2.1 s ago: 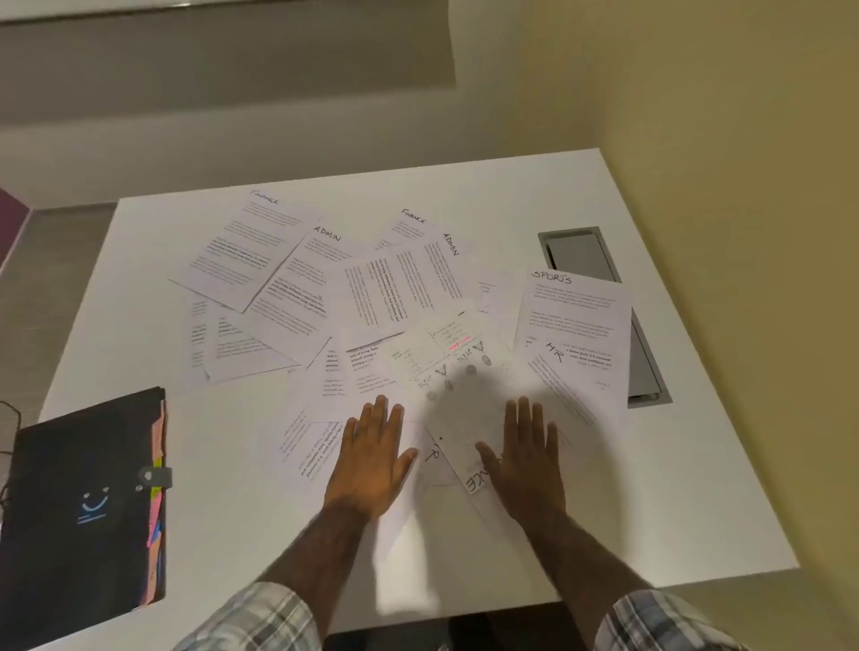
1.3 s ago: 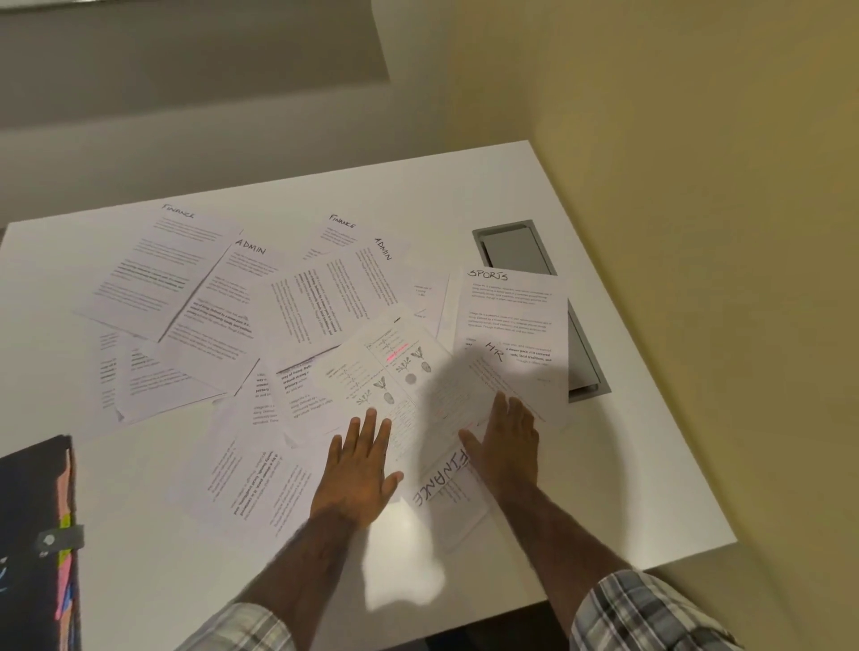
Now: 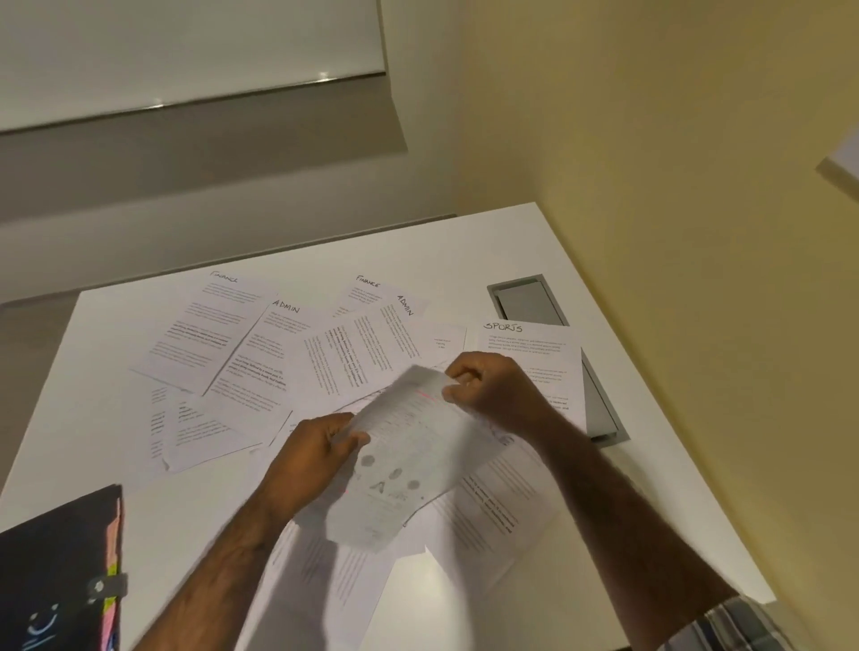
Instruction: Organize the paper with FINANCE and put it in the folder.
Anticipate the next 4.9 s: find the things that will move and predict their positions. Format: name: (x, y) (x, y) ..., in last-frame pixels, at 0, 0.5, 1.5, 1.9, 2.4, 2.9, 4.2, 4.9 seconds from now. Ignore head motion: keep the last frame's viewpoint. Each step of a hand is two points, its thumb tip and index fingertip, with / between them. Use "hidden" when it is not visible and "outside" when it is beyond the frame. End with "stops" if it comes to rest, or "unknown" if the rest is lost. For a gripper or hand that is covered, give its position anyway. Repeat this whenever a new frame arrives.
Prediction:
FINANCE sheet with diagrams and pink highlights: (400, 454) (359, 459) (508, 424) (496, 430) (489, 428) (464, 432) (268, 448) (261, 429)
ADMIN text sheet: (360, 349) (360, 349) (360, 349) (360, 349) (360, 349) (360, 349) (344, 331) (346, 390)
HR text sheet: (319, 577) (319, 577) (298, 572) (290, 584) (309, 604) (298, 616) hidden hidden
left hand: (368, 432)/(350, 453) (307, 449)/(317, 439) (329, 587)/(282, 578) (303, 617)/(294, 561) (346, 620)/(296, 552) (336, 546)/(331, 528) (231, 455)/(223, 435) (226, 433)/(221, 421)
right hand: (450, 389)/(449, 384) (414, 446)/(410, 446) (552, 448)/(557, 454) (543, 452)/(541, 452) (535, 446)/(533, 448) (511, 443)/(509, 441) (397, 353)/(433, 341) (431, 359)/(450, 358)

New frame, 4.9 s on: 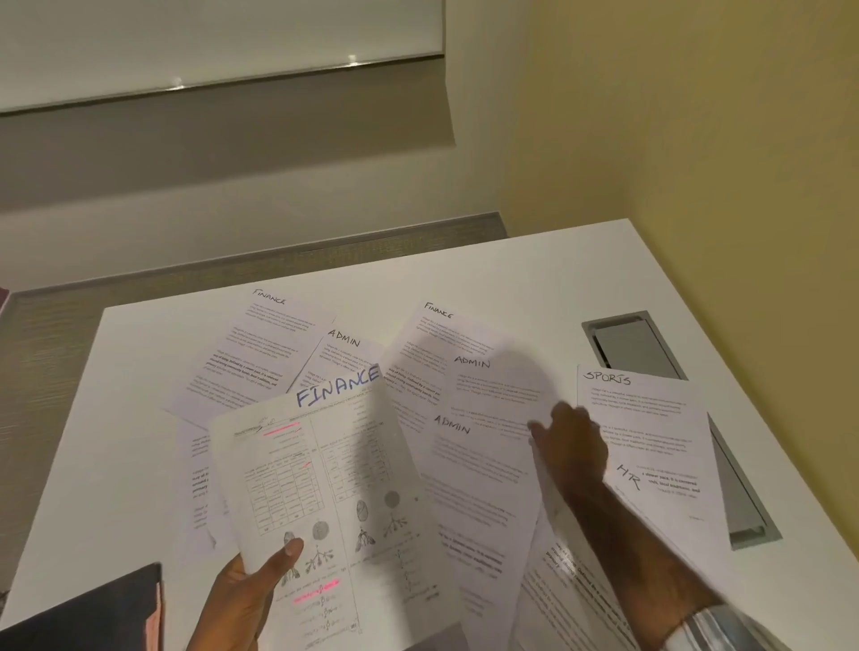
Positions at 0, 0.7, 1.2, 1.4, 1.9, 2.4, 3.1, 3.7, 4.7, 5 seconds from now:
FINANCE sheet with diagrams and pink highlights: (336, 517) (305, 512) (331, 521) (338, 535) (359, 551) (360, 550) hidden hidden hidden hidden
FINANCE text sheet: (423, 365) (419, 367) (462, 269) (486, 257) (535, 549) (517, 637) (526, 618) (421, 591) (350, 485) (346, 489)
left hand: (304, 543)/(293, 517) (298, 585)/(281, 526) (304, 562)/(302, 538) (319, 573)/(308, 541) (341, 559)/(350, 515) (395, 594)/(399, 549) (460, 619)/(452, 589) (322, 521)/(332, 556) (215, 390)/(173, 393) (176, 402)/(167, 404)
right hand: (534, 425)/(554, 421) (473, 345)/(488, 334) (517, 237)/(513, 242) (561, 207)/(566, 200) (563, 362)/(562, 362) (569, 427)/(566, 395) (570, 581)/(554, 529) (490, 529)/(485, 540) (454, 500)/(447, 491) (449, 503)/(443, 494)

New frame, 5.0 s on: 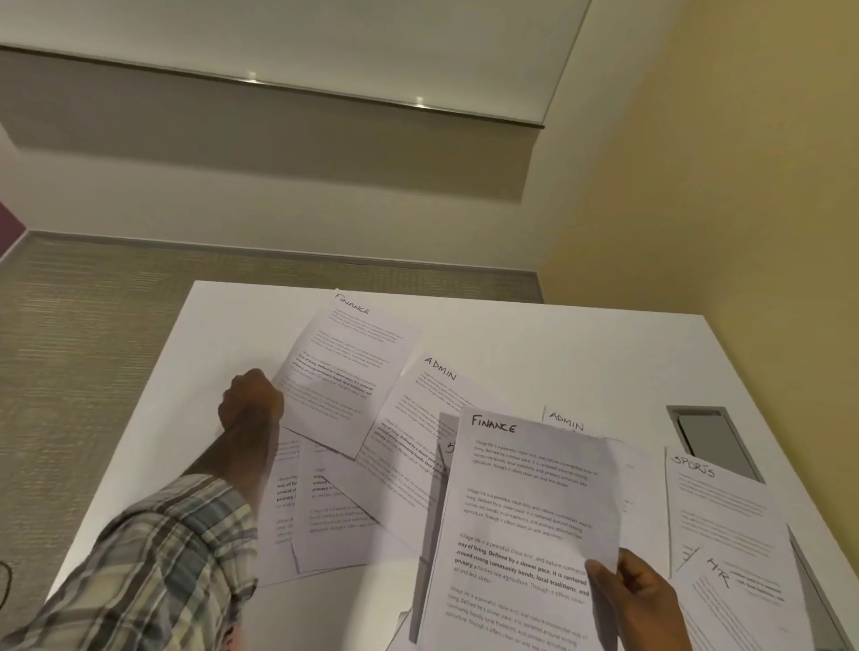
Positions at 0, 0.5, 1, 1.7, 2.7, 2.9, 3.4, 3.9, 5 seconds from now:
FINANCE text sheet: (526, 540) (503, 561) (497, 610) outside outside outside outside outside outside
FINANCE text sheet: (341, 373) (310, 508) (532, 434) (450, 531) (803, 541) (811, 536) (798, 536) (757, 515) (747, 517)
ADMIN text sheet: (607, 575) (607, 575) (607, 575) (607, 575) (607, 575) (657, 596) outside stops
ADMIN text sheet: (631, 463) (631, 463) (631, 463) (631, 463) (631, 463) (664, 482) (772, 538) stops
ADMIN text sheet: (403, 446) (403, 446) (403, 446) (403, 446) (403, 446) (403, 446) (427, 460) (400, 399) (400, 399)
SPORTS text sheet: (487, 474) (487, 474) (487, 474) (487, 474) (546, 535) (634, 540) (699, 598) stops
HR text sheet: hidden hidden hidden hidden hidden (534, 574) (534, 574) (534, 574) (488, 573)
left hand: (271, 398)/(259, 397) (221, 566)/(223, 557) outside outside (528, 571)/(487, 529) (580, 569)/(572, 541) (451, 552)/(402, 514) (470, 549)/(408, 514) (523, 582)/(470, 528)
right hand: (587, 570)/(582, 559) (565, 581)/(557, 572) (567, 600)/(554, 582) outside outside outside outside outside outside

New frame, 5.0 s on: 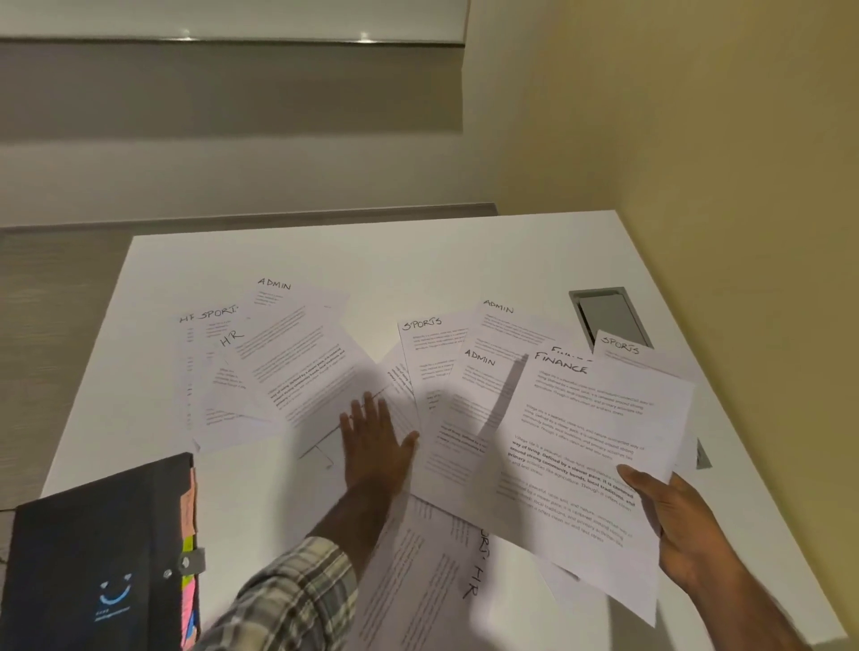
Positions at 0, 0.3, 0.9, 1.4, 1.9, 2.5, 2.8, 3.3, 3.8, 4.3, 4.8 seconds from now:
FINANCE text sheet: (584, 467) (592, 471) (622, 484) (605, 477) (622, 475) (601, 474) (603, 475) (599, 463) (570, 437) (661, 428) hidden
FINANCE text sheet: (591, 354) (600, 358) (639, 371) (614, 365) (623, 369) (612, 363) (619, 363) (616, 359) (593, 327) hidden hidden
FINANCE text sheet: hidden hidden hidden hidden (382, 422) (407, 434) (410, 430) (412, 356) (433, 349) (578, 434) (603, 450)
ADMIN text sheet: (470, 419) (470, 419) (443, 372) (437, 369) (526, 394) stops
ADMIN text sheet: (521, 333) (521, 333) (490, 317) (475, 313) (605, 355) stops
SPORTS text sheet: (432, 365) (432, 365) (407, 323) (377, 324) (488, 349) stops
left hand: (414, 428)/(375, 398) (471, 442)/(421, 399) (377, 369)/(361, 383) (408, 376)/(404, 386) (446, 438)/(399, 415) (425, 442)/(370, 416) (406, 428)/(379, 418) (343, 365)/(358, 373) (341, 399)/(334, 387) (497, 465)/(487, 480) (547, 449)/(546, 426)
right hand: (617, 474)/(616, 448) (626, 475)/(623, 454) (661, 489)/(656, 468) (644, 481)/(639, 459) (654, 488)/(648, 461) (637, 478)/(635, 457) (640, 480)/(637, 458) (644, 469)/(638, 450) (612, 439)/(596, 415) (640, 428)/(628, 407) (641, 435)/(622, 404)

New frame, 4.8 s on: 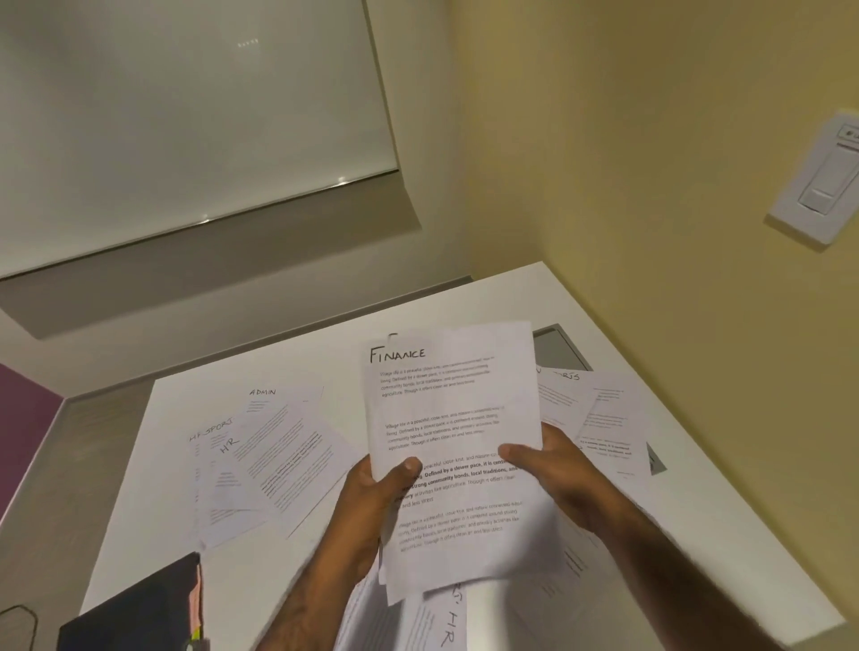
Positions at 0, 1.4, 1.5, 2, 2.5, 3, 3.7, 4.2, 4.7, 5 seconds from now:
FINANCE text sheet: (459, 459) (466, 485) (464, 485) (469, 483) (449, 478) (263, 614) outside outside outside outside
black expanding folder with smiley face: (137, 615) (137, 615) (137, 615) (137, 615) (137, 615) (137, 615) (137, 615) (137, 615) outside outside
left hand: (418, 468)/(423, 451) (432, 500)/(426, 482) (434, 501)/(427, 482) (429, 499)/(430, 488) (401, 493)/(409, 493) (171, 621)/(202, 613) outside outside/(155, 631) (196, 623)/(168, 595) (194, 637)/(179, 595)
right hand: (500, 442)/(489, 421) (521, 491)/(503, 452) (519, 490)/(500, 458) (519, 487)/(506, 468) (484, 485)/(487, 462) (335, 576)/(329, 580) outside outside outside outside

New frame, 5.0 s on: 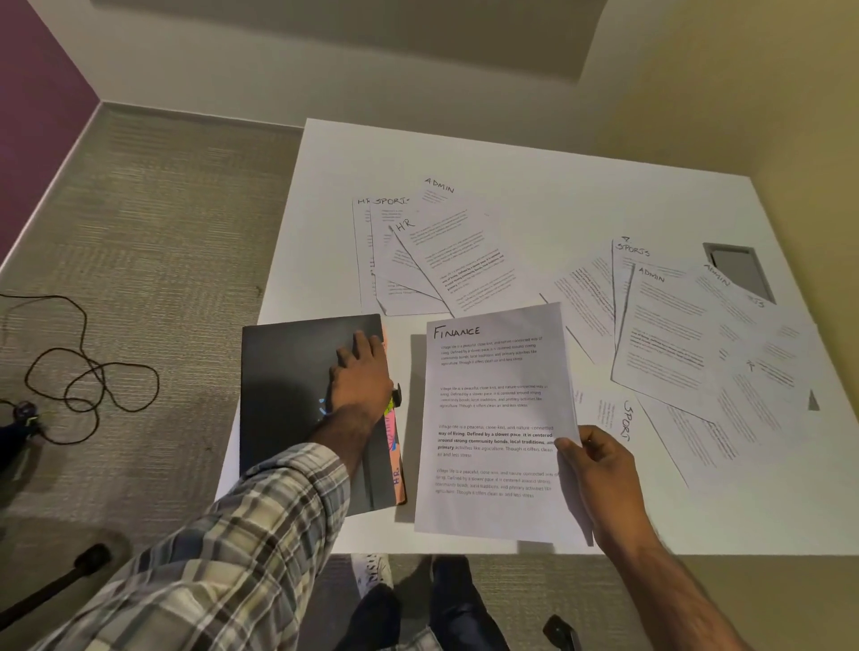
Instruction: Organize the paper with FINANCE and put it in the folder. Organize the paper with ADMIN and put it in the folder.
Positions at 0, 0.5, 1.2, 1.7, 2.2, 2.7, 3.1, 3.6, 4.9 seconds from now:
FINANCE text sheet: (494, 423) (502, 407) (392, 398) (367, 377) hidden hidden hidden hidden hidden
black expanding folder with smiley face: (317, 416) (318, 418) (313, 426) (321, 416) (330, 413) (319, 352) stops
ADMIN text sheet: (667, 338) (667, 338) (667, 338) (667, 338) (667, 338) (667, 338) (667, 338) (667, 338) (747, 352)
left hand: (382, 385)/(367, 345) (365, 354)/(354, 340) (347, 343)/(343, 328) (355, 338)/(351, 326) (395, 355)/(372, 339) (521, 363)/(497, 319) (629, 349)/(602, 305) (686, 371)/(652, 331) (734, 322)/(733, 323)
right hand: (564, 440)/(555, 438) (567, 430)/(559, 430) (428, 403)/(419, 408) (373, 420)/(366, 418) (439, 420)/(437, 431) (570, 398)/(587, 380) (713, 387)/(733, 368) (728, 407)/(729, 385) (802, 379)/(783, 379)

